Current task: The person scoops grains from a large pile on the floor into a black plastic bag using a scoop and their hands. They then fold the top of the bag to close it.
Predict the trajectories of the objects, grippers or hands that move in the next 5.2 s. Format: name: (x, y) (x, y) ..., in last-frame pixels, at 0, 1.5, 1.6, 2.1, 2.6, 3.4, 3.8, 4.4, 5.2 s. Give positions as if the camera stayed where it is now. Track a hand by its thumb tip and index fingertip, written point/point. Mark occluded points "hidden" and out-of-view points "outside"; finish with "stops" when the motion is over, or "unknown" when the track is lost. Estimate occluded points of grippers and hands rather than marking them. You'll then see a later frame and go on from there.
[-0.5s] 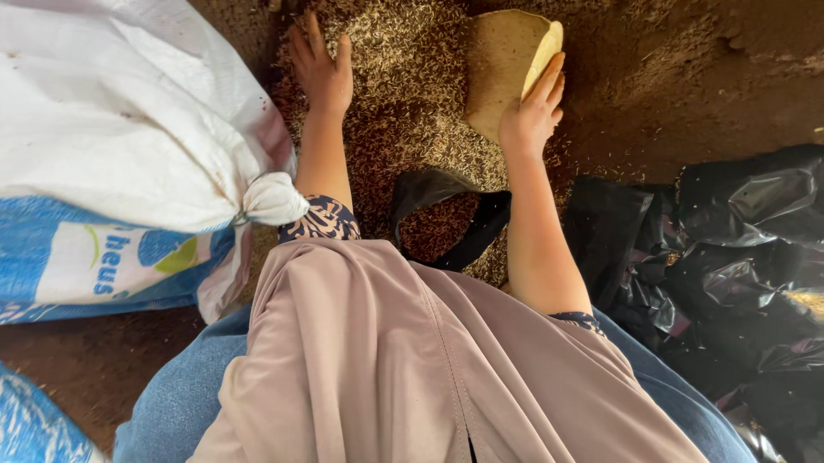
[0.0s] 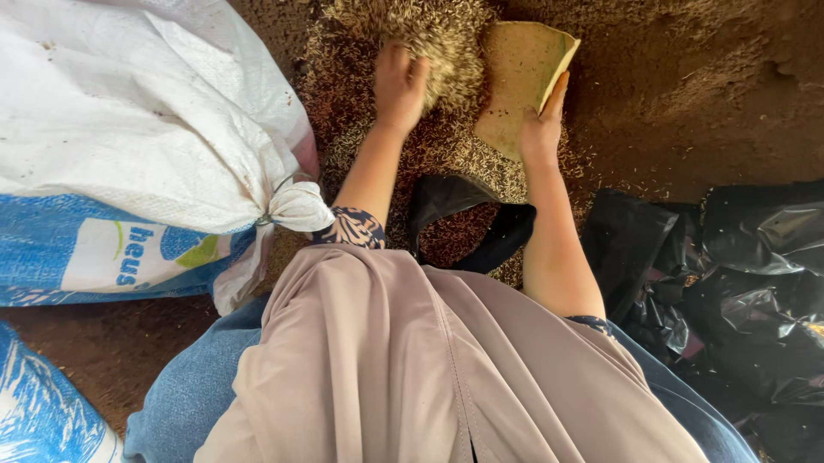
yellow plastic scoop: (523, 85) (509, 237) (495, 247) (486, 248) (539, 233) (528, 150) (519, 143) (534, 215) (548, 224)
small black plastic bag: (466, 225) (424, 253) (421, 256) (437, 267) (445, 271) (447, 278) (447, 278) (447, 278) (438, 266)
left hand: (422, 58)/(406, 39) (418, 210)/(407, 209) (420, 210)/(408, 213) (434, 215)/(423, 218) (421, 218)/(409, 217) (404, 166)/(380, 149) (437, 146)/(460, 146) (403, 173)/(401, 159) (413, 234)/(401, 243)
right hand: (534, 112)/(570, 67) (541, 254)/(557, 236) (526, 261)/(541, 245) (474, 259)/(536, 245) (515, 258)/(610, 220) (531, 168)/(574, 152) (531, 162)/(562, 145) (555, 243)/(604, 191) (478, 240)/(505, 229)

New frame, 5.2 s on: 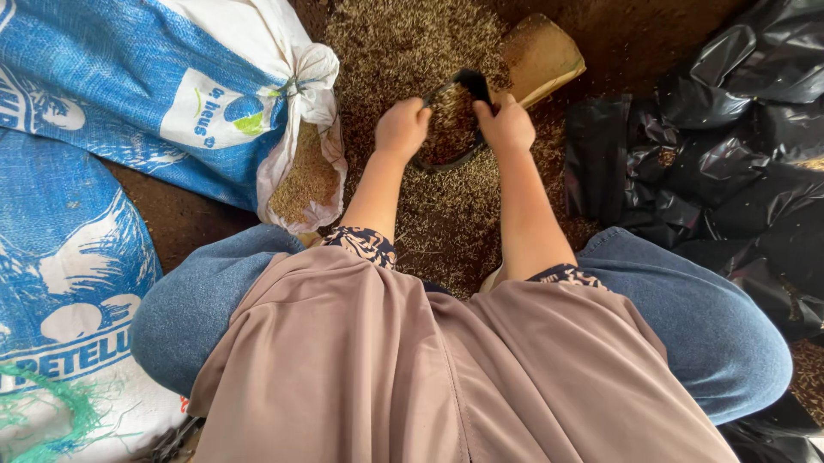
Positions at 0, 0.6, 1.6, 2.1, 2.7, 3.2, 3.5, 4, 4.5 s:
small black plastic bag: (452, 122) (447, 128) (448, 116) (446, 119) (451, 121) (450, 120) (443, 121) (467, 131) (467, 131)
left hand: (427, 110)/(418, 122) (412, 106)/(395, 106) (429, 141)/(420, 156) (422, 137)/(410, 148) (415, 119)/(400, 129) (416, 115)/(403, 115) (408, 88)/(403, 72) (415, 109)/(399, 73) (413, 114)/(391, 89)
right hand: (483, 106)/(506, 102) (486, 107)/(505, 100) (485, 110)/(498, 113) (458, 125)/(446, 119) (484, 87)/(487, 79) (489, 112)/(497, 110) (471, 92)/(472, 85) (318, 319)/(345, 307) (234, 461)/(228, 424)

